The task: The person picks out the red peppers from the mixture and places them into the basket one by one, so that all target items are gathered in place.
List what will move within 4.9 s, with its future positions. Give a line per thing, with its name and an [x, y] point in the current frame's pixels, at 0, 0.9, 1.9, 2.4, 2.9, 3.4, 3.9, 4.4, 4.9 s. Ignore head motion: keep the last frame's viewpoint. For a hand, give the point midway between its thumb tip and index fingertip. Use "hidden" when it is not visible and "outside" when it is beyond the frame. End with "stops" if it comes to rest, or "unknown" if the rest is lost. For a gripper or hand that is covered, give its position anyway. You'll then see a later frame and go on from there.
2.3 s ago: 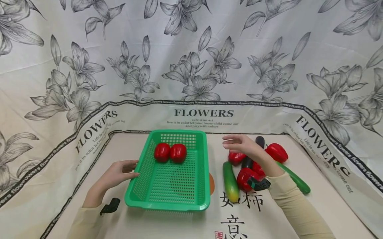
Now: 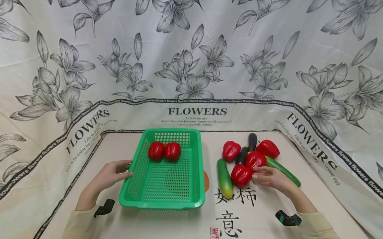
right hand: [258, 172] [257, 175] [253, 176] [253, 174] [253, 173] [251, 177] [250, 176] [246, 180] [244, 179]

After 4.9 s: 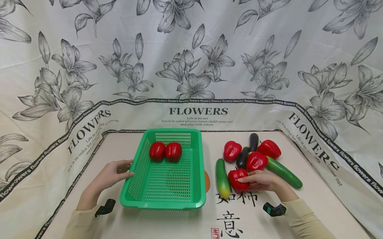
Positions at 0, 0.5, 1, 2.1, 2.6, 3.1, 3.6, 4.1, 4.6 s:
red bell pepper: [239, 180] [240, 181] [243, 180] [246, 169] [245, 163] [241, 157] [235, 153] [228, 151] [217, 148]
right hand: [245, 180] [247, 179] [249, 179] [252, 168] [249, 162] [248, 155] [242, 152] [234, 149] [223, 148]

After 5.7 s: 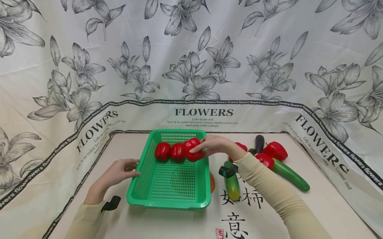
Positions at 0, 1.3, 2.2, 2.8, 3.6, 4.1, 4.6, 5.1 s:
red bell pepper: [193, 149] [167, 159] [159, 167] stops
right hand: [199, 151] [172, 158] [169, 163] [169, 162] [178, 159] [192, 152] [211, 145] [232, 142]

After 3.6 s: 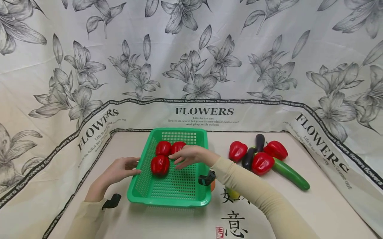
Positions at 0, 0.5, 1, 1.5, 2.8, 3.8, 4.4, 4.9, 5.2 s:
right hand: [178, 157] [193, 150] [212, 144] [233, 140] [273, 152] [273, 167] [272, 167] [269, 165] [269, 165]

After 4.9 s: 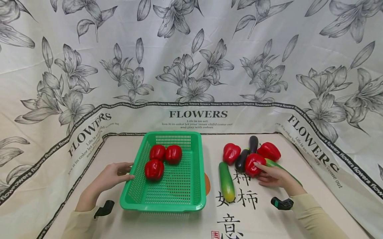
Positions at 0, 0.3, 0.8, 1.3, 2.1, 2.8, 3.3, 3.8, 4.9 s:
red bell pepper: [255, 165] [254, 164] [255, 165] [255, 165] [256, 168] [258, 166] [252, 162] [244, 159] [223, 156]
right hand: [263, 166] [263, 166] [262, 166] [262, 166] [265, 167] [266, 165] [259, 161] [251, 158] [232, 154]

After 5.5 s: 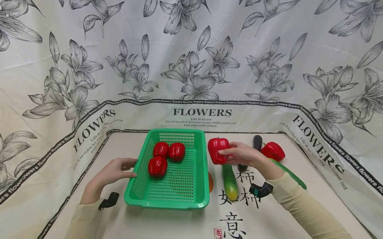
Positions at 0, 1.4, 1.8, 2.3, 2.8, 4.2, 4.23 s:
red bell pepper: [219, 151] [196, 151] [189, 154] [182, 157] [176, 158] [175, 167] [175, 167]
right hand: [227, 149] [204, 149] [197, 152] [189, 155] [182, 158] [182, 163] [182, 164]

